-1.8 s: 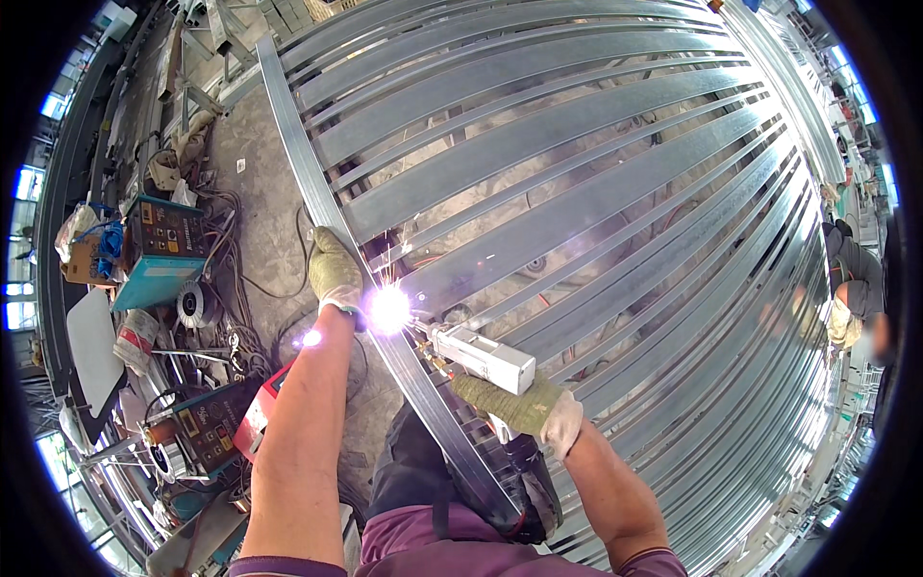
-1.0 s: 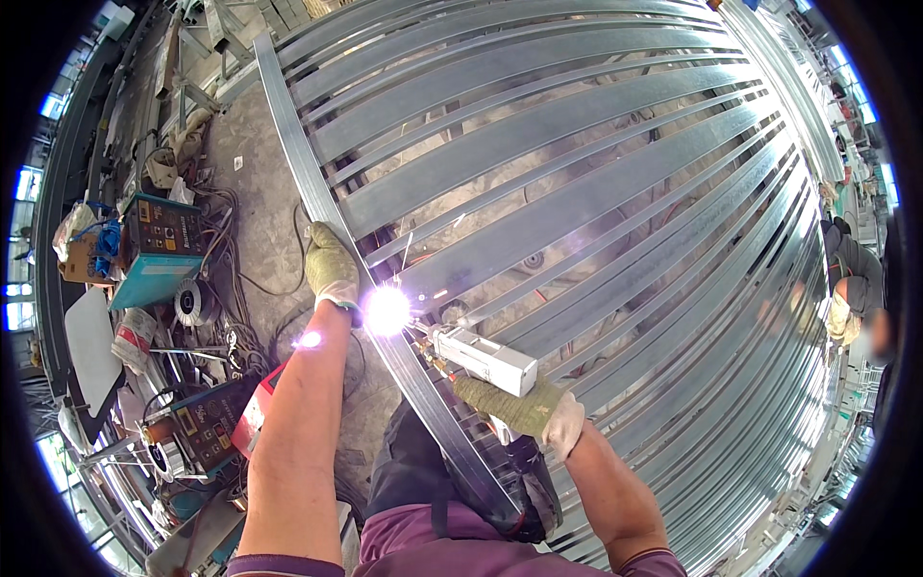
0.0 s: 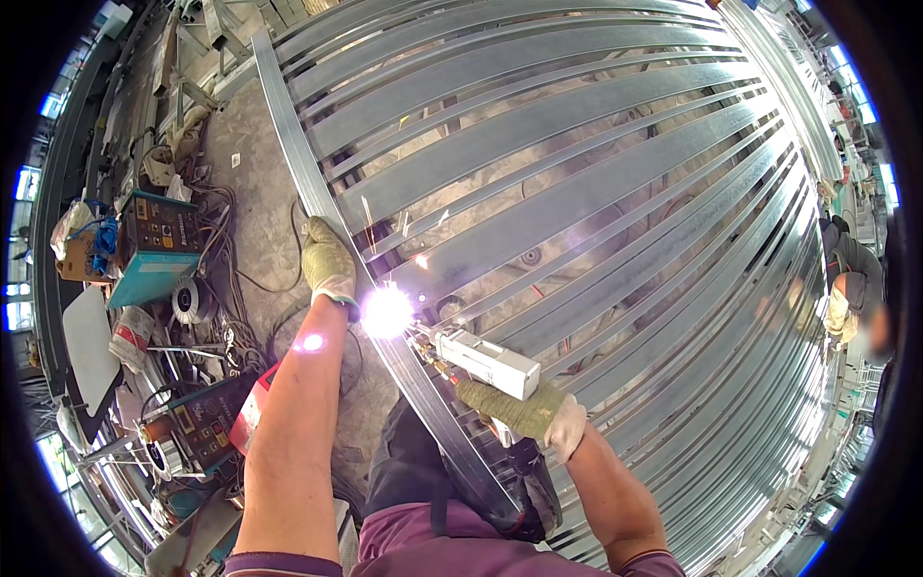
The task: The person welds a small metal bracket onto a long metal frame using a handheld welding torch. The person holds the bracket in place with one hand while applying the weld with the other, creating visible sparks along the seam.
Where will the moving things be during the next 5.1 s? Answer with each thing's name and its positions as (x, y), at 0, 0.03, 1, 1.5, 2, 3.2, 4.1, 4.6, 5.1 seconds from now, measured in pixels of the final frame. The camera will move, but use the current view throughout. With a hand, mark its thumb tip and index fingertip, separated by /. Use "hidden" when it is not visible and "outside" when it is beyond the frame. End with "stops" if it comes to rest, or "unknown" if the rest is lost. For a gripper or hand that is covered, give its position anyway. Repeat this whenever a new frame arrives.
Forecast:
white handheld laser welding torch: (489, 365) (489, 365) (498, 372) (494, 376) (515, 392) (502, 399) (504, 404) (507, 406) (510, 411)
right hand: (465, 392)/(460, 374) (468, 390)/(461, 373) (480, 390)/(467, 381) (482, 406)/(467, 377) (515, 406)/(490, 388) (483, 432)/(472, 402) (489, 429)/(478, 409) (497, 427)/(483, 408) (493, 436)/(482, 407)

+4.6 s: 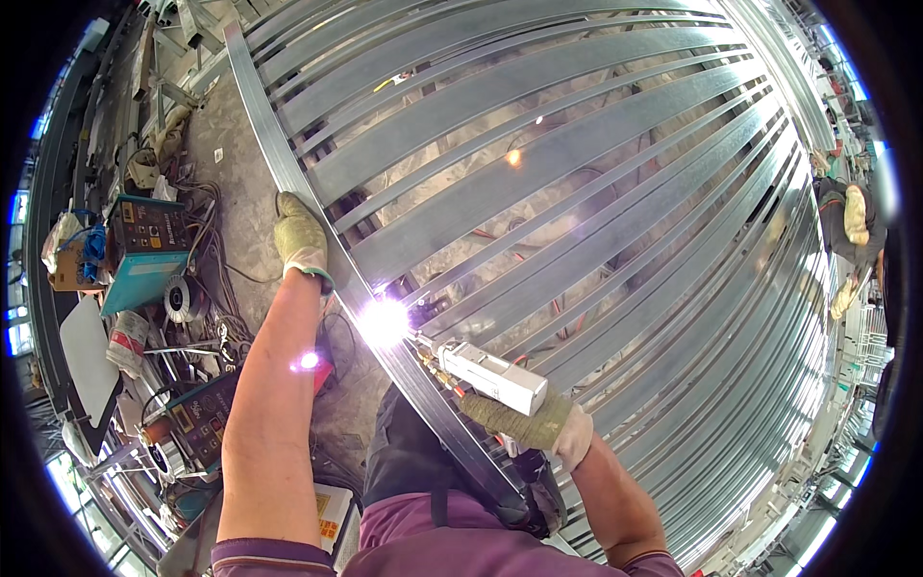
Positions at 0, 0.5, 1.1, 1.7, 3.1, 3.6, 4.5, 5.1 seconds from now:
white handheld laser welding torch: (495, 378) (498, 382) (514, 396) (504, 394) (506, 399) (507, 401) (510, 406) (515, 410)
right hand: (485, 400)/(471, 381) (480, 409)/(468, 380) (491, 427)/(483, 396) (483, 429)/(475, 396) (487, 431)/(478, 400) (491, 431)/(482, 404) (492, 433)/(481, 408) (501, 440)/(488, 411)

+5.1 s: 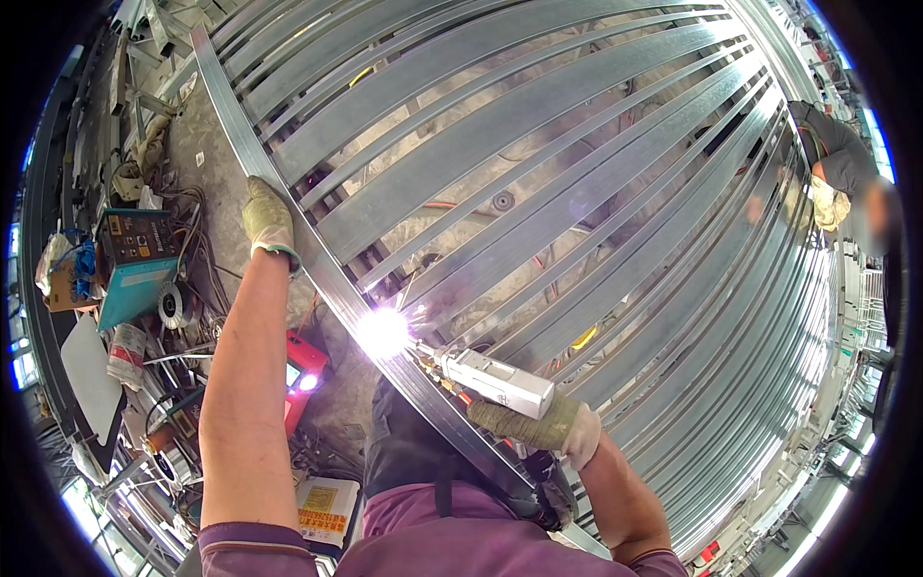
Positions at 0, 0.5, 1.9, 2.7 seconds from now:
white handheld laser welding torch: (500, 382) (504, 387) (511, 396) (515, 400)
right hand: (486, 414)/(473, 385) (494, 415)/(479, 390) (489, 431)/(478, 395) (510, 430)/(489, 399)

